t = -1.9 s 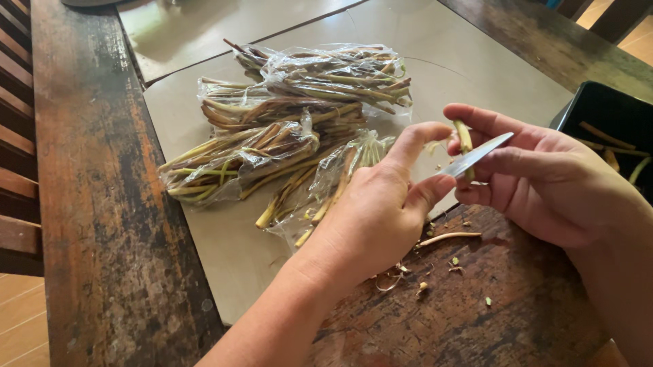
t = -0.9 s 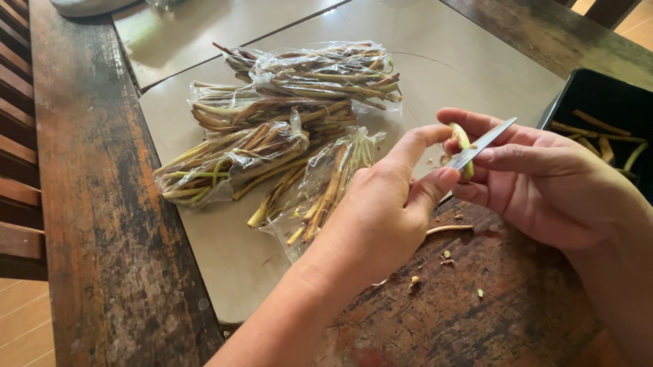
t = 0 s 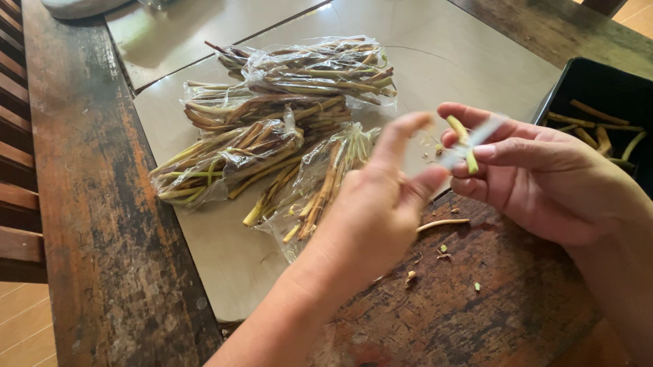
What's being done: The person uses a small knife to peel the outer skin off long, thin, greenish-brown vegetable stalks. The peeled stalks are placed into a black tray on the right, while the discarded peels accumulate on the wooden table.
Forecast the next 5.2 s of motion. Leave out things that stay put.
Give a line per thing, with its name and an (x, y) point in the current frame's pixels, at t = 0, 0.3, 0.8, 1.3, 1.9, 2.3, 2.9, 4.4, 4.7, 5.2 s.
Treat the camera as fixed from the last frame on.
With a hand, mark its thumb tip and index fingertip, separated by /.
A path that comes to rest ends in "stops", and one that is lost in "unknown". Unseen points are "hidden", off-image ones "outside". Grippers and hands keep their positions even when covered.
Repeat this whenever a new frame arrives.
small black-handled knife: (459, 151) (470, 160) (424, 135) (464, 152) (467, 162) (414, 136) (474, 168) (443, 152) (469, 162) (435, 149)
short greenish vegetable stalk: (465, 143) (464, 151) (463, 150) (466, 160) (466, 154) (475, 151) (473, 157) (467, 166) stops
left hand: (430, 175)/(421, 130) (456, 175)/(450, 130) (421, 147)/(421, 129) (448, 176)/(457, 145) (449, 186)/(458, 141) (407, 150)/(413, 118) (445, 196)/(443, 155) (438, 158)/(440, 135) (457, 175)/(456, 136) (421, 170)/(429, 146)
right hand: (488, 142)/(446, 113) (500, 149)/(447, 118) (490, 157)/(447, 119) (493, 164)/(447, 122) (497, 158)/(452, 114) (502, 149)/(451, 120) (497, 155)/(456, 129) (489, 162)/(453, 138) (492, 159)/(454, 139) (490, 165)/(449, 150)

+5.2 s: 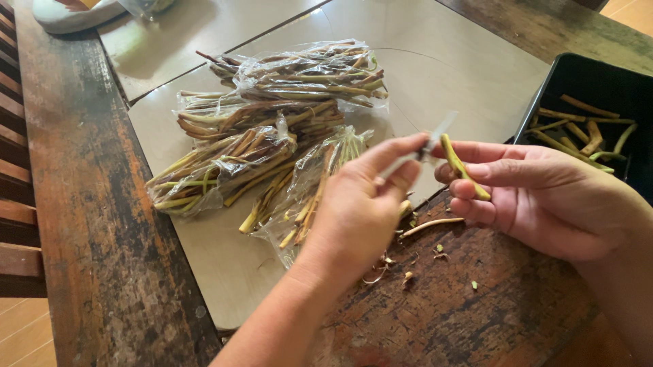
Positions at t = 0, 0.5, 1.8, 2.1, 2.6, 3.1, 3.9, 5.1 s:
small black-handled knife: (425, 150) (465, 165) (451, 149) (429, 144) (453, 165) (402, 143) (440, 171) (452, 178)
short greenish vegetable stalk: (459, 168) (465, 149) (453, 158) (456, 153) (451, 153) (453, 157) (450, 155) (459, 160)
left hand: (412, 172)/(420, 147) (435, 195)/(438, 146) (436, 175)/(447, 141) (417, 164)/(423, 139) (434, 186)/(437, 139) (402, 148)/(411, 114) (434, 188)/(435, 133) (431, 203)/(428, 132)
right hand: (481, 164)/(441, 151) (488, 143)/(455, 127) (476, 151)/(444, 128) (475, 153)/(444, 122) (472, 152)/(449, 124) (472, 155)/(447, 125) (472, 154)/(446, 131) (483, 157)/(444, 139)

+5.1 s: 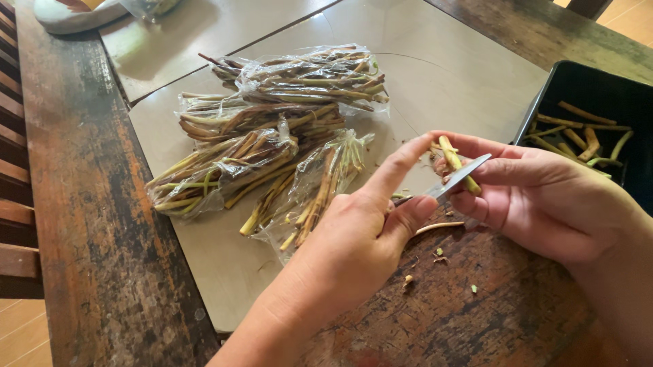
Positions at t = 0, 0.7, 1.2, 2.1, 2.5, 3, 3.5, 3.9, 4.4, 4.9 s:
small black-handled knife: (451, 182) (444, 182) (390, 157) (425, 168) (442, 174) (385, 168) (442, 178) (368, 185) (372, 184) (375, 183)
short greenish vegetable stalk: (457, 165) (453, 166) (453, 168) (453, 167) (447, 171) (452, 169) (454, 161) (452, 171) (450, 173) (444, 174)
left hand: (430, 207)/(427, 137) (425, 210)/(434, 145) (390, 168)/(395, 132) (420, 174)/(426, 138) (432, 197)/(442, 149) (380, 177)/(384, 155) (425, 196)/(407, 151) (384, 187)/(362, 172) (382, 196)/(386, 144) (373, 200)/(371, 175)
right hand: (480, 162)/(442, 144) (478, 163)/(439, 135) (473, 168)/(437, 138) (472, 166)/(441, 137) (470, 169)/(441, 136) (472, 170)/(443, 140) (477, 159)/(447, 137) (475, 171)/(455, 125) (467, 171)/(438, 139) (461, 171)/(433, 145)

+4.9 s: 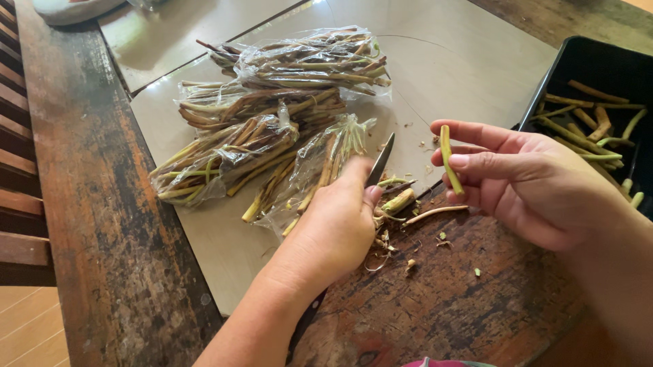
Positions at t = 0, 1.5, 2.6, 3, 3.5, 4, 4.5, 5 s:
small black-handled knife: (377, 171) (421, 143) (388, 131) (380, 139) (403, 169) (411, 171) stops
short greenish vegetable stalk: (447, 160) (435, 164) (465, 159) (441, 131) (453, 132) (457, 129) stops
left hand: (375, 189)/(373, 163) (397, 193)/(416, 142) (437, 154)/(439, 130) (422, 147)/(414, 160) (399, 185)/(402, 180) (407, 188)/(406, 189) (410, 192)/(409, 188) (415, 185)/(411, 186)
right hand: (465, 156)/(436, 131) (455, 155)/(432, 138) (471, 136)/(443, 147) (463, 126)/(432, 126) (471, 116)/(446, 131) (472, 115)/(446, 127) (474, 117)/(448, 124) (478, 118)/(453, 128)

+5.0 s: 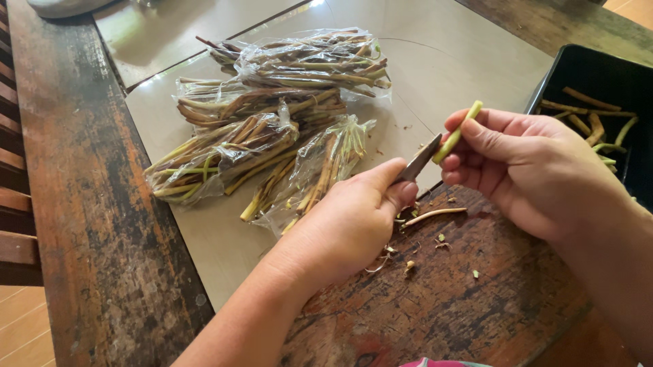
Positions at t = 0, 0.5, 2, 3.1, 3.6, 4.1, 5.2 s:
small black-handled knife: (412, 170) (415, 173) (434, 176) (426, 195) (429, 181) (435, 179) (422, 167)
left hand: (414, 184)/(409, 185) (415, 190)/(413, 188) (429, 187)/(429, 147) (420, 186)/(445, 168) (423, 188)/(443, 168) (428, 190)/(448, 165) (416, 174)/(435, 145)

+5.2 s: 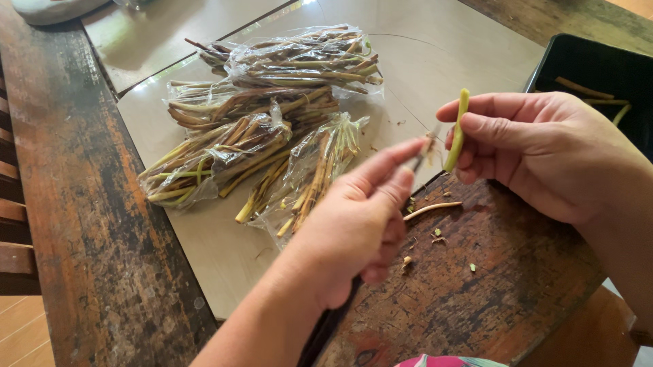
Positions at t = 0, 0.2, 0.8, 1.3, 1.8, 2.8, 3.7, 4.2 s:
small black-handled knife: (417, 165) (296, 306) (436, 175) (434, 178) (433, 179) (432, 177) (303, 321) (436, 175)
short greenish vegetable stalk: (459, 131) (465, 129) (470, 120) (468, 122) (469, 120) (467, 119) (464, 128) (472, 119)
left hand: (411, 173)/(429, 143) (356, 127)/(367, 95) (445, 184)/(449, 142) (429, 188)/(444, 156) (424, 183)/(447, 155) (428, 187)/(447, 152) (420, 162)/(425, 105) (437, 195)/(446, 152)
right hand: (479, 115)/(448, 119) (486, 114)/(450, 116) (488, 108)/(459, 111) (486, 109)/(458, 111) (486, 106)/(458, 107) (481, 109)/(454, 110) (487, 112)/(449, 112) (491, 107)/(460, 106)

